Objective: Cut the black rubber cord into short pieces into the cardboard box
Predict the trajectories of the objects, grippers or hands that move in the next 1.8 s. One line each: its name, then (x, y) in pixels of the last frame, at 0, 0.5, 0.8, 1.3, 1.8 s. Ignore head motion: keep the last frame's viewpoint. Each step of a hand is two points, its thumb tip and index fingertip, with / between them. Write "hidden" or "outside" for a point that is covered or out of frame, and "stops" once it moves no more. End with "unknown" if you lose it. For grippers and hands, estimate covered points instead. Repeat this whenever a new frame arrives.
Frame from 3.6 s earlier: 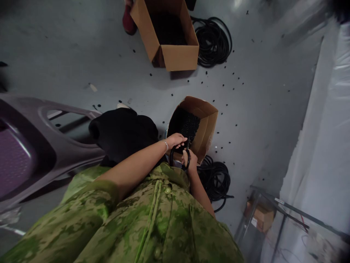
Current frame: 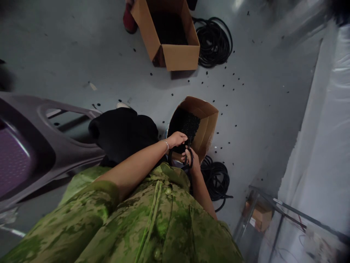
right hand: (185, 149)/(185, 146) (184, 150)/(185, 146) (185, 150)/(184, 146) (183, 152)/(181, 151) (181, 153)/(180, 152)

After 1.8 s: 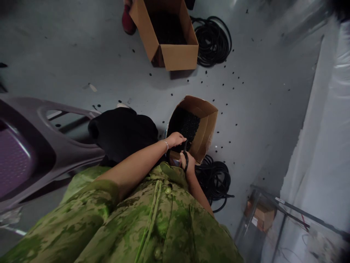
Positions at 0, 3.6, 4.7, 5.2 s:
black rubber cord: (170, 152) (170, 154) (181, 151) (173, 150)
left hand: (187, 139)/(185, 144) (189, 140)/(186, 144) (190, 137)/(191, 143) (185, 129)/(187, 134)

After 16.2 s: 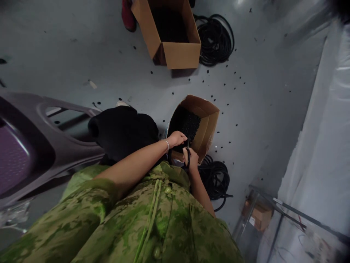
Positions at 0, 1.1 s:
black-handled scissors: (188, 152) (199, 165)
left hand: (187, 139)/(187, 143) (170, 125)/(169, 125)
right hand: (184, 148)/(182, 148) (198, 156)/(194, 160)

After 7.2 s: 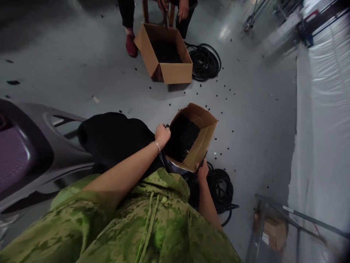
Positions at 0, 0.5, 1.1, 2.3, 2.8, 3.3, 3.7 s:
black-handled scissors: (202, 162) (201, 162) (207, 168) (190, 188) (186, 170) (194, 172) (185, 164)
black rubber cord: (163, 156) (172, 161) (169, 157) (176, 171) (168, 163) (172, 169) (172, 164)
left hand: (167, 128)/(166, 126) (183, 139)/(184, 139) (175, 135)/(177, 137) (192, 152)/(193, 152) (181, 148)/(182, 151) (188, 149)/(188, 153) (182, 144)/(183, 148)
right hand: (198, 163)/(200, 160) (199, 164)/(200, 161) (202, 167)/(207, 165) (187, 185)/(183, 184) (184, 170)/(183, 166) (196, 167)/(191, 165) (181, 161)/(182, 157)

